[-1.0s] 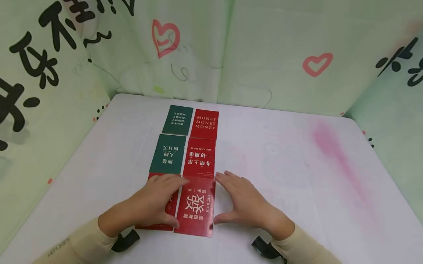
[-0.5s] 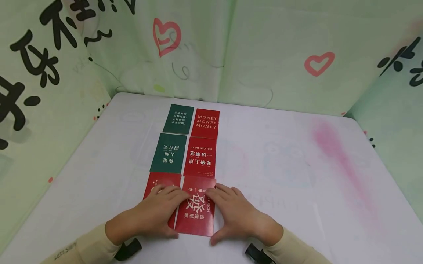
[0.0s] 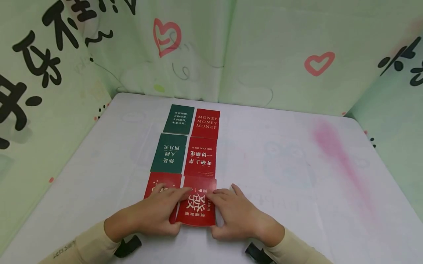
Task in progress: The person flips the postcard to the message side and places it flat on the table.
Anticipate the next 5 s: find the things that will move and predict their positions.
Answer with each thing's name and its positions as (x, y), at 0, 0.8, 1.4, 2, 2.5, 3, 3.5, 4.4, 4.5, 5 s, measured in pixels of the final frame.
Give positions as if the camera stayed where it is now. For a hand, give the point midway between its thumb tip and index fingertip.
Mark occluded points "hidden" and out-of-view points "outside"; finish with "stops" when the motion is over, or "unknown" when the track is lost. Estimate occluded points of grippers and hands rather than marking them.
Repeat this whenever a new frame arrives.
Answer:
red GET RICH postcard: (198, 202) (199, 191) (199, 184) (199, 188) (197, 199) (197, 203) (196, 204) stops
left hand: (193, 208) (191, 189) (192, 179) (195, 183) (193, 192) (192, 196) (191, 199) (192, 174) (195, 167) (199, 163)
right hand: (213, 210) (219, 190) (223, 181) (219, 185) (217, 194) (216, 198) (216, 196) (218, 173) (216, 167) (213, 164)

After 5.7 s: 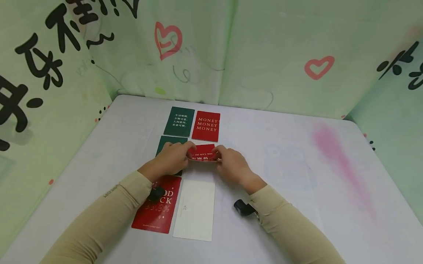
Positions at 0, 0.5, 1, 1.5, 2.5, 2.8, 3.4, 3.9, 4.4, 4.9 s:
red YOU CAN DO IT postcard: (204, 154) (207, 137) (207, 137) (207, 138) (202, 157) stops
left hand: (199, 155) (196, 135) (202, 135) (201, 136) (199, 155) (198, 158) (199, 158) (203, 141) (207, 132) (207, 132)
right hand: (221, 156) (231, 134) (229, 133) (226, 136) (217, 153) (217, 156) (216, 157) (218, 145) (219, 132) (218, 133)

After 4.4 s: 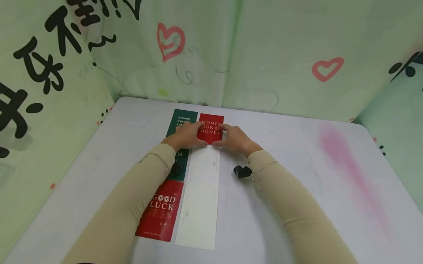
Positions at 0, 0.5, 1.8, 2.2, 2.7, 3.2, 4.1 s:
red MONEY postcard: (210, 129) (210, 128) (210, 125) (212, 117) (213, 114) (213, 112) (211, 124)
left hand: (210, 135) (210, 135) (206, 120) (205, 110) (207, 113) (209, 113) (208, 128)
right hand: (222, 135) (221, 136) (226, 129) (229, 119) (230, 115) (229, 116) (225, 128)

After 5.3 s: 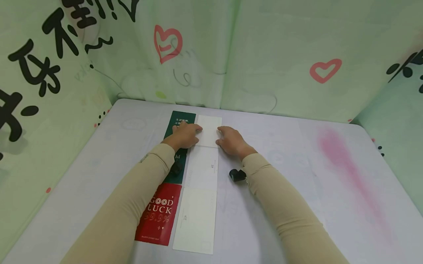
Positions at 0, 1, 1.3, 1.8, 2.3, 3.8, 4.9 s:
red GOOD LUCK postcard: (159, 213) (159, 213) (159, 213) (156, 211) (156, 210) (153, 197) (153, 212)
left hand: (207, 134) (185, 149) (164, 184) (156, 224) (155, 223) (146, 192) (152, 204)
right hand: (223, 134) (208, 160) (195, 190) (176, 224) (173, 223) (173, 193) (174, 203)

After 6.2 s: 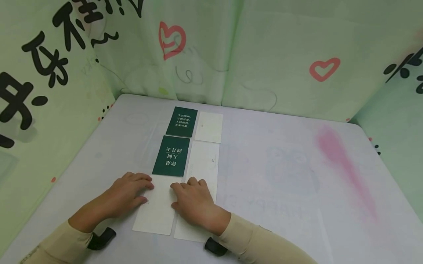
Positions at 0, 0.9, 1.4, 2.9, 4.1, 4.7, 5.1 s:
green postcard with large three-line text: (172, 155) (172, 156) (172, 151) (172, 138) (171, 153) stops
left hand: (158, 193) (177, 156) (176, 157) (169, 134) (171, 149) stops
right hand: (180, 195) (184, 163) (185, 159) (190, 137) (189, 152) stops

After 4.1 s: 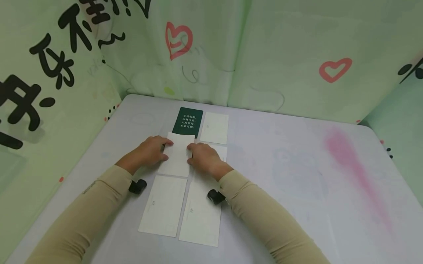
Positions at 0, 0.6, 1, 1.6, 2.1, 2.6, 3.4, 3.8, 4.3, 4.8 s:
left hand: (176, 150) (176, 152) (177, 152) (178, 154) (178, 154) (187, 129) (187, 130) (187, 130) (188, 127) (183, 123)
right hand: (194, 153) (194, 153) (194, 154) (195, 154) (195, 152) (200, 132) (199, 131) (199, 131) (201, 131) (203, 126)

